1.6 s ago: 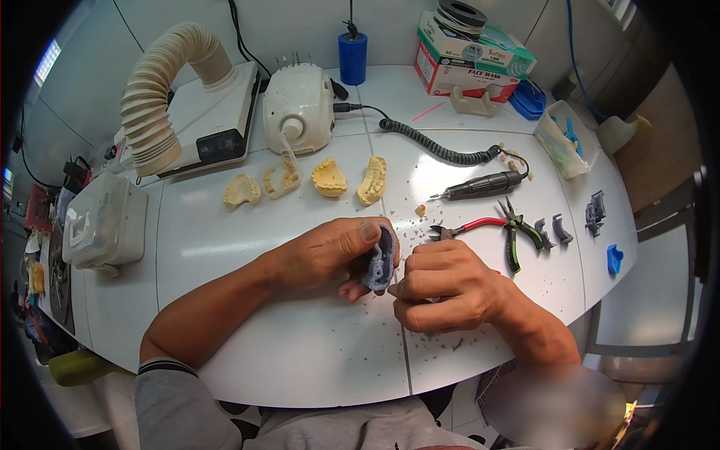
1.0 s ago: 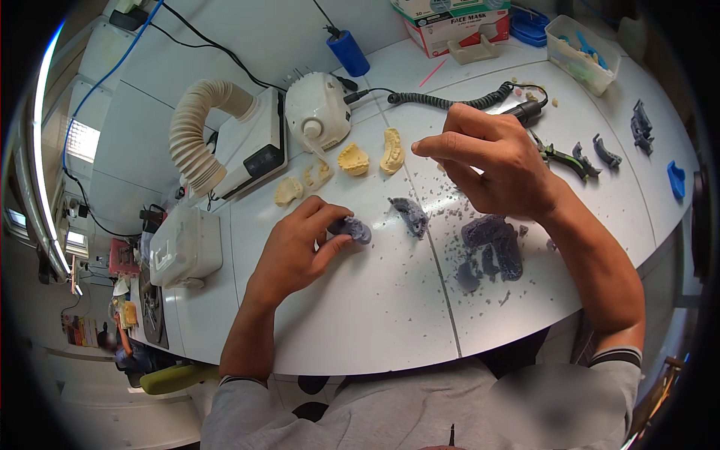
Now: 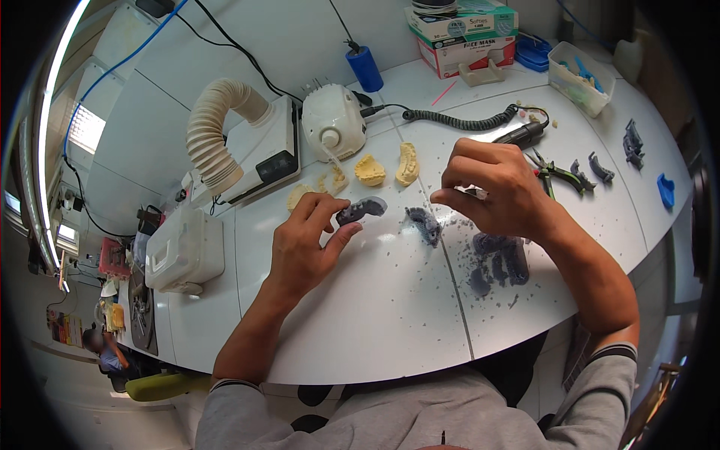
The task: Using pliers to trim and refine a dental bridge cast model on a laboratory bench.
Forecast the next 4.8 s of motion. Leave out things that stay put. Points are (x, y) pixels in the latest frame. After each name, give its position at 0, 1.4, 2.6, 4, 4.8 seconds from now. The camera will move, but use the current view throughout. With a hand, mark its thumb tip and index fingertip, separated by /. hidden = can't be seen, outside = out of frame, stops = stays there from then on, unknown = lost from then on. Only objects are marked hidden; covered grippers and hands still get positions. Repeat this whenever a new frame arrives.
gray-blue dental arch model: (362, 208) (396, 238) (418, 277) (401, 252) (400, 251)
left hand: (352, 227)/(346, 205) (383, 254)/(367, 218) (401, 279)/(409, 257) (383, 255)/(376, 233) (382, 255)/(375, 234)
right hand: (442, 193)/(452, 186) (429, 239)/(419, 224) (424, 251)/(428, 260) (421, 248)/(416, 254) (422, 249)/(417, 257)

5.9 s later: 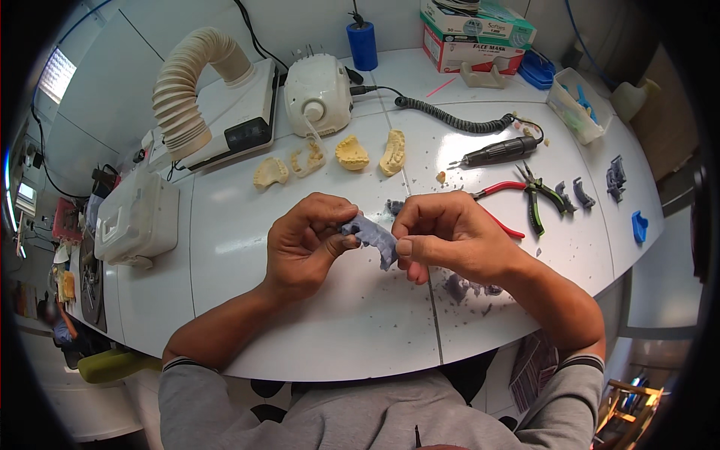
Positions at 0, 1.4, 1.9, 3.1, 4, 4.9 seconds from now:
gray-blue dental arch model: (375, 238) (375, 227) (342, 206) (349, 201) (378, 234) (379, 251)
left hand: (355, 242)/(353, 216) (358, 252)/(352, 219) (329, 224)/(317, 197) (336, 219)/(322, 189) (358, 228)/(371, 206) (367, 243)/(380, 216)
right hand: (402, 249)/(395, 253) (401, 246)/(390, 212) (414, 218)/(386, 204) (527, 272)/(528, 262) (411, 200)/(399, 192) (398, 236)/(391, 223)

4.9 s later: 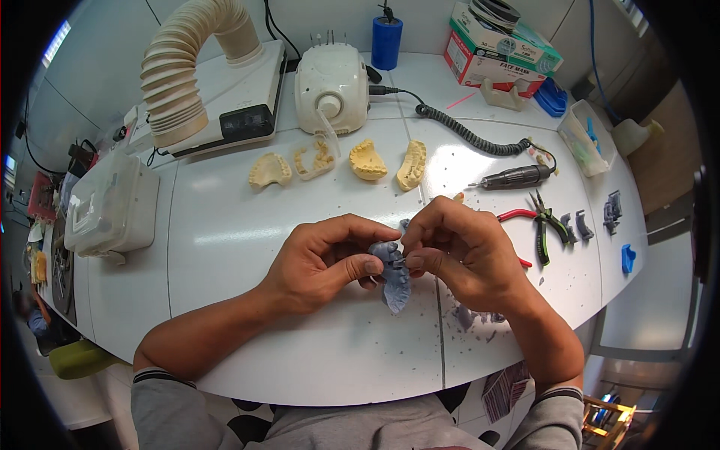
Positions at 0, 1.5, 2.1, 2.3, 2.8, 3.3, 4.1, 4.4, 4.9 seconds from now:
gray-blue dental arch model: (393, 273) (395, 257) (396, 256) (396, 256) (402, 258) (401, 262) (397, 264) (399, 261) (393, 260)
left hand: (381, 264)/(395, 235) (380, 267)/(377, 233) (377, 270)/(373, 236) (378, 273)/(372, 236) (374, 276)/(374, 240) stops
right hand: (414, 258)/(411, 245) (416, 270)/(419, 249) (403, 275)/(407, 254) (404, 272)/(409, 252) (407, 269)/(408, 244) (408, 269)/(409, 251) (430, 245)/(422, 233) (422, 257)/(427, 239) (419, 261)/(418, 250)

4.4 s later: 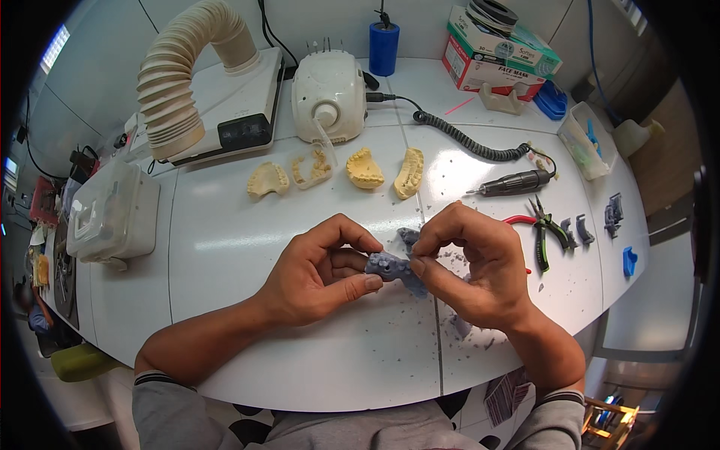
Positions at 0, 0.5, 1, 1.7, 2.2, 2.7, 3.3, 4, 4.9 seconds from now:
left hand: (374, 282)/(375, 247) (375, 286)/(375, 250) (375, 291)/(378, 258) (377, 293)/(375, 259) (375, 293)/(373, 256) (377, 290)/(373, 258) (377, 293)/(373, 259) stops
right hand: (418, 266)/(423, 248) (415, 269)/(413, 259) (415, 269)/(407, 255) (409, 270)/(406, 255) (407, 275)/(407, 256) (408, 277)/(407, 256) (405, 281)/(406, 260) (403, 282)/(400, 262) (405, 282)/(406, 266)

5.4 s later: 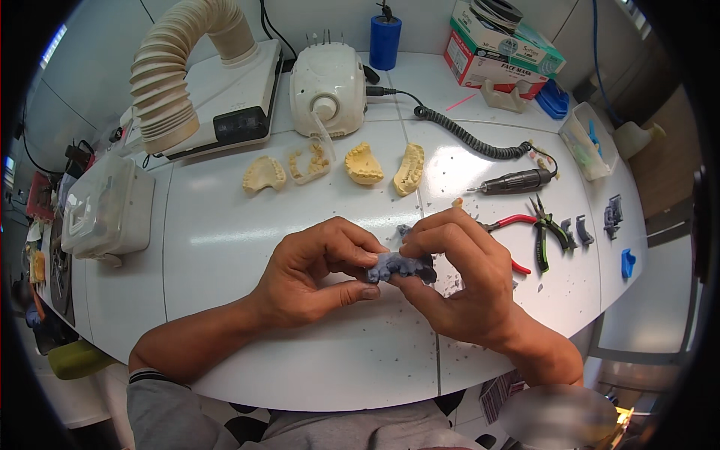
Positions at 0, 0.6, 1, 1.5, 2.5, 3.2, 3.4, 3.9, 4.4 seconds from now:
gray-blue dental arch model: (397, 267) (388, 269) (385, 277) (392, 276) (398, 274) (389, 265) stops
left hand: (368, 299)/(372, 266) (368, 301)/(372, 272) (366, 305)/(373, 286) (368, 305)/(374, 288) (372, 306)/(372, 289) (360, 264)/(381, 247) (365, 273)/(382, 247) (368, 291)/(378, 252) (369, 292)/(377, 258)
right hand: (406, 274)/(410, 255) (411, 277)/(402, 269) (402, 284)/(400, 269) (403, 285)/(406, 264) (405, 277)/(411, 252) (403, 279)/(405, 264) (414, 277)/(401, 266) (416, 279)/(390, 268) (415, 281)/(398, 270)

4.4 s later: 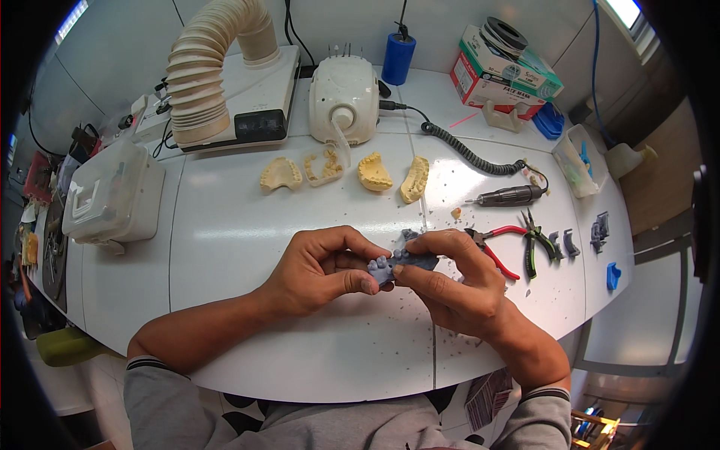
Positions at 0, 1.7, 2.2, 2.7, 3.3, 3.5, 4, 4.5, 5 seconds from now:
gray-blue dental arch model: (398, 265) (393, 291) (396, 301) (396, 256) (322, 237) stops
dark gray dental arch model: (409, 237) (409, 237) (409, 237) (409, 237) (409, 237) (409, 237) (408, 242) (399, 242) (436, 229)
left hand: (375, 288)/(382, 257) (374, 304)/(384, 283) (374, 313)/(391, 297) (368, 265)/(368, 232) (307, 248)/(285, 218) (246, 205)/(262, 211) (250, 173)/(281, 204) (302, 224)/(297, 212) (438, 252)/(426, 235)
right hand: (417, 279)/(404, 267) (407, 295)/(401, 280) (403, 305)/(403, 293) (431, 238)/(419, 231) (496, 188)/(482, 178) (466, 211)/(462, 207) (421, 260)/(434, 239) (420, 255)/(426, 233) (449, 243)/(451, 207)

